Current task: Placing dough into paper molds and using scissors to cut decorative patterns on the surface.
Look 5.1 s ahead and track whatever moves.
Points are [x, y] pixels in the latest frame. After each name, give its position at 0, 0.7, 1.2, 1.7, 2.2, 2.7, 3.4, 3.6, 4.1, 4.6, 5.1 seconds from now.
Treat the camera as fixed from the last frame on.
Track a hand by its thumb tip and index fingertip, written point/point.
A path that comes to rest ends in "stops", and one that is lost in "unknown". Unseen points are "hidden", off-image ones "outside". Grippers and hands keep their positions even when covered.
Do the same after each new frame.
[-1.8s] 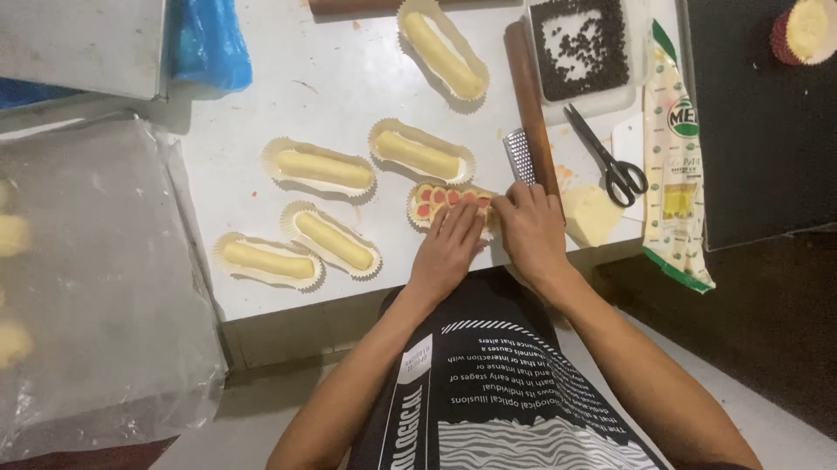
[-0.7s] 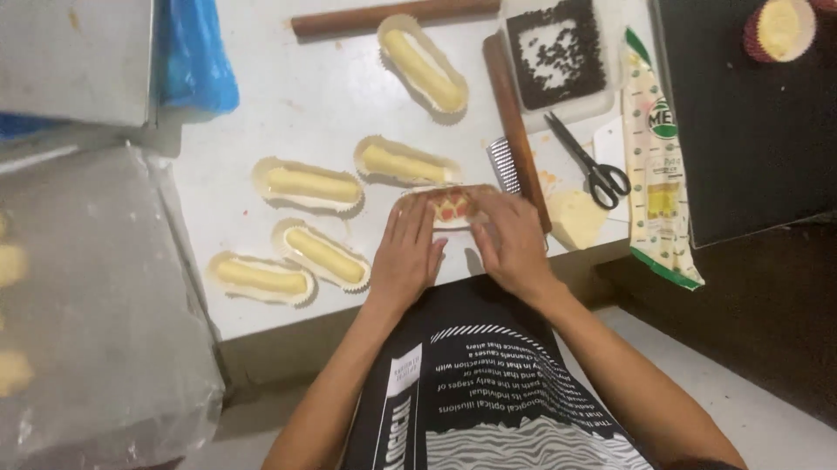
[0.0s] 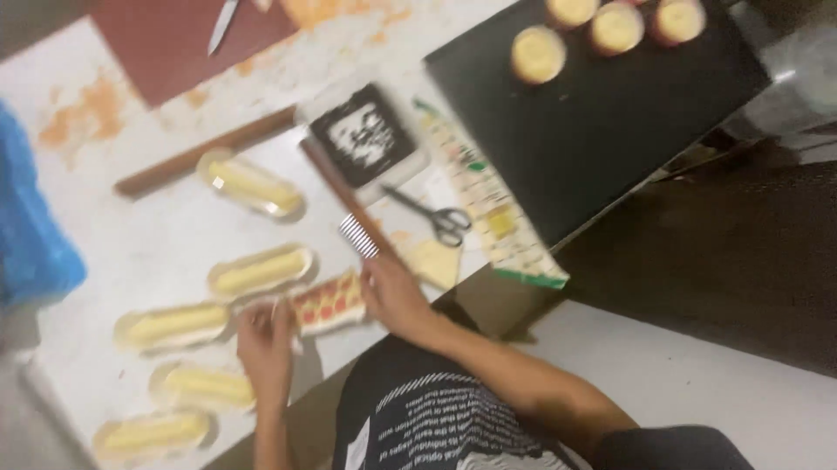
sausage-patterned dough in oval paper mold: [328, 304] [625, 140] [636, 136] stops
dough log in oval paper mold: [262, 272] [262, 272] [259, 273] [320, 296] [304, 282] [303, 292] [307, 293] [302, 297] [302, 304] [283, 313] [289, 313]
black scissors: [433, 217] [433, 217] [433, 217] [422, 231] [341, 237] [349, 243] [346, 241] [347, 242] [364, 299] [328, 293] [327, 295]
left hand: [283, 306]/[275, 304] [513, 226]/[496, 198] [282, 290]/[280, 281] [327, 300]/[319, 289] [321, 287]/[306, 278] [318, 294]/[306, 279] [328, 297]/[312, 272] [306, 312]/[289, 285] [274, 324]/[271, 309] [262, 333]/[248, 315] [272, 331]/[271, 320]
right hand: [364, 279]/[366, 278] [664, 159]/[678, 153] [462, 235]/[455, 225] [427, 260]/[421, 237] [336, 275]/[346, 249] [343, 278]/[351, 246] [347, 283]/[351, 255] [347, 285]/[351, 258] [380, 318]/[354, 298] [335, 291]/[335, 295] [336, 295]/[341, 297]

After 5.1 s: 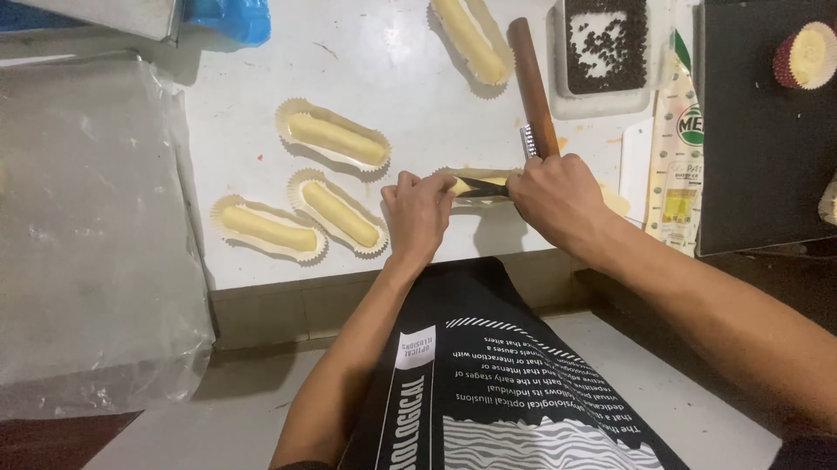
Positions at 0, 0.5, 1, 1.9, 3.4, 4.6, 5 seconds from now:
black scissors: [504, 191] [510, 191] [519, 189] [513, 189] [515, 186] [521, 195] [523, 189]
left hand: [450, 197]/[453, 186] [457, 190]/[443, 185] [449, 168]/[447, 157] [455, 178]/[457, 176] [451, 190]/[449, 189] [453, 195]/[452, 198] [458, 197]/[457, 194]
right hand: [541, 194]/[544, 198] [544, 194]/[543, 202] [552, 192]/[549, 189] [546, 187]/[545, 192] [534, 209]/[522, 199] [524, 222]/[524, 213] [522, 218]/[523, 208]

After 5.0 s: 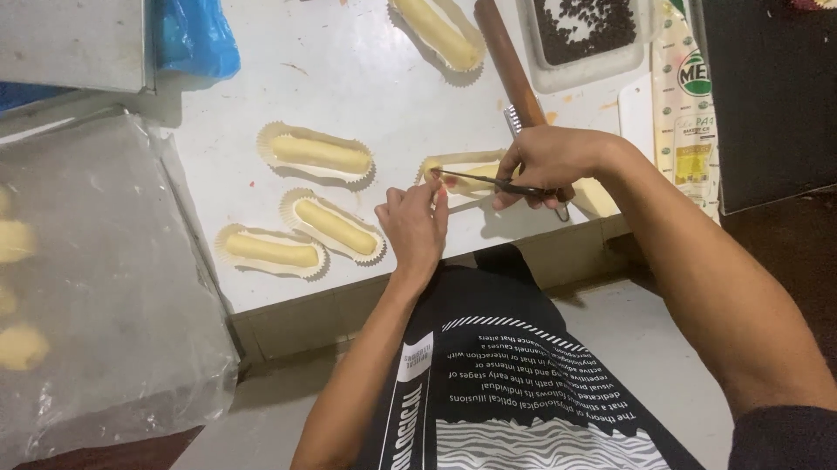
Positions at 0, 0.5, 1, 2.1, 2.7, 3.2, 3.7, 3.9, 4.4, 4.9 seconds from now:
black scissors: [497, 181] [497, 181] [506, 179] [485, 178] [480, 182] [494, 184] [498, 184] [486, 182] [510, 182] [496, 180]
left hand: [442, 195]/[440, 193] [434, 181]/[431, 182] [433, 186]/[428, 180] [445, 184]/[448, 179] [450, 188]/[453, 174] [456, 168]/[458, 162] [458, 185]/[459, 183] [456, 186]/[460, 180] [445, 190]/[440, 187] [461, 188]/[461, 182]
right hand: [499, 211]/[503, 200] [506, 209]/[510, 194] [526, 209]/[524, 186] [528, 178]/[531, 179] [519, 191]/[522, 199] [535, 194]/[535, 196] [541, 183]/[538, 186] [532, 186]/[530, 194] [548, 174]/[550, 184] [540, 179]/[540, 179]

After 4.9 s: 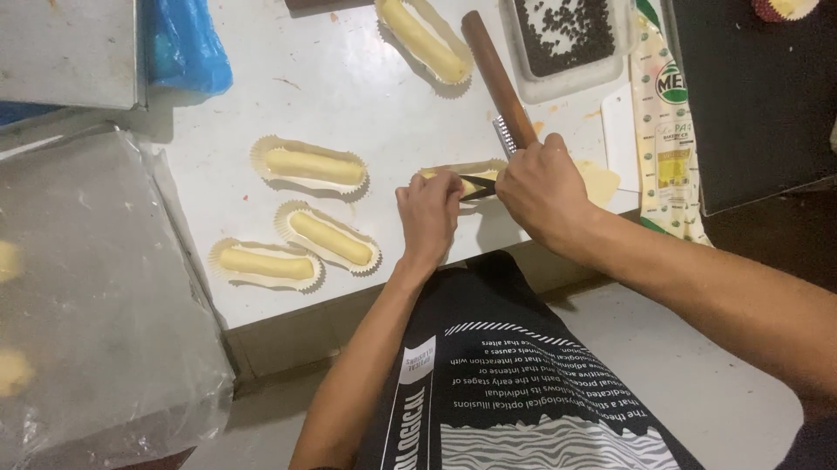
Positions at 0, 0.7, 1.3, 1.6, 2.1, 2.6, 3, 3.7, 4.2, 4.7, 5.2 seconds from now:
black scissors: [493, 187] [508, 185] [506, 186] [513, 181] [510, 183] [524, 180] [529, 184] [516, 186] [537, 184] [534, 191] [528, 189]
left hand: [458, 196]/[459, 189] [461, 188]/[466, 178] [469, 188]/[469, 184] [470, 200]/[473, 187] [467, 190]/[468, 188] [479, 179]/[482, 171] [477, 175]/[474, 177] [483, 188]/[482, 187] [483, 196]/[476, 191] [484, 195]/[487, 188] [486, 191]/[487, 193]
right hand: [536, 185]/[536, 185] [547, 183]/[552, 193] [547, 181]/[548, 185] [552, 180]/[555, 188] [556, 182]/[556, 186] [567, 188]/[570, 192] [571, 184]/[571, 185] [562, 188]/[565, 191] [587, 184]/[587, 191] [578, 188]/[580, 192] [573, 191]/[577, 193]

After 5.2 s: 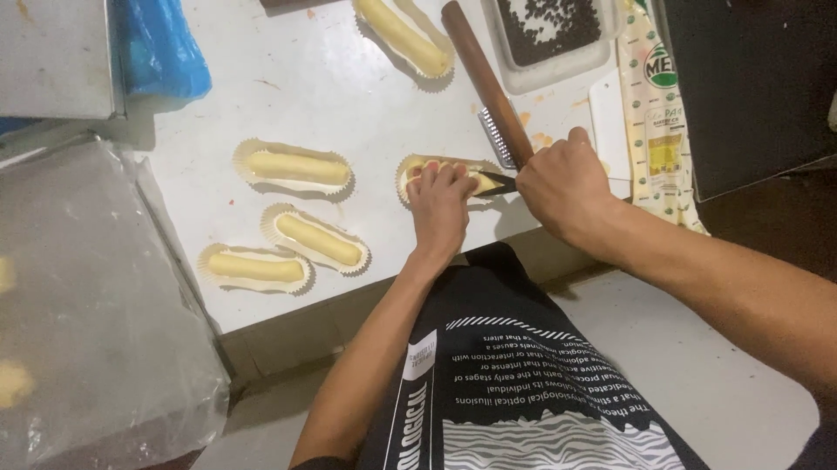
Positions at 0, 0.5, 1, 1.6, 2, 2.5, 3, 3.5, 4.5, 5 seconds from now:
black scissors: [513, 184] [507, 185] [532, 182] [513, 182] [536, 184] [527, 183] [515, 183] [516, 185] [514, 184] [546, 189]
left hand: [472, 187]/[473, 188] [485, 194]/[486, 169] [470, 169]/[473, 167] [481, 185]/[485, 183] [475, 193]/[473, 192] [486, 187]/[489, 177] [487, 189]/[492, 179] [490, 189]/[492, 180] [490, 185]/[496, 174] [497, 193]/[498, 179]
right hand: [558, 184]/[562, 186] [551, 191]/[552, 195] [574, 180]/[575, 183] [563, 186]/[562, 190] [582, 184]/[586, 186] [572, 187]/[573, 189] [566, 190]/[567, 193] [566, 189]/[566, 193] [562, 193]/[565, 190] [590, 206]/[588, 188]

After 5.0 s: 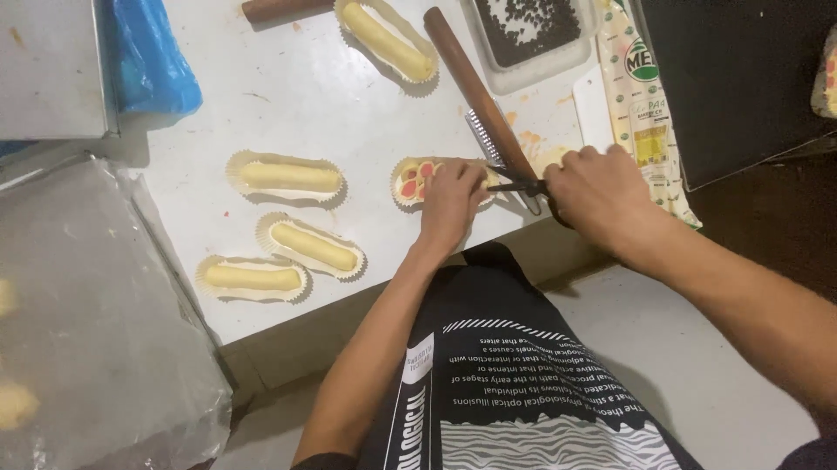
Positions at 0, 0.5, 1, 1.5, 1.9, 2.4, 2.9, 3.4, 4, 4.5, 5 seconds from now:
dough log in oval paper mold: [445, 181] [449, 179] [449, 180] [447, 176] [447, 178] [449, 176] [448, 176] [448, 176] [434, 167] [441, 170] [453, 180]
black scissors: [532, 185] [612, 149] [586, 122] stops
left hand: [485, 192]/[485, 178] [476, 184]/[487, 174] [481, 183]/[478, 182] [477, 191]/[474, 187] [480, 193]/[476, 178] [470, 182]/[484, 165] [469, 191]/[477, 183] [478, 211]/[469, 185] [470, 212]/[458, 180] [440, 194]/[427, 164] [411, 176]/[396, 187]
right hand: [575, 199]/[573, 182] [616, 174]/[636, 156] [504, 184]/[511, 179] [487, 182]/[493, 177] [488, 169]/[489, 168] [476, 191]/[487, 164] [487, 183]/[496, 173] [497, 194]/[494, 182] [469, 202]/[469, 174] [463, 200]/[453, 164] [505, 171]/[507, 159]

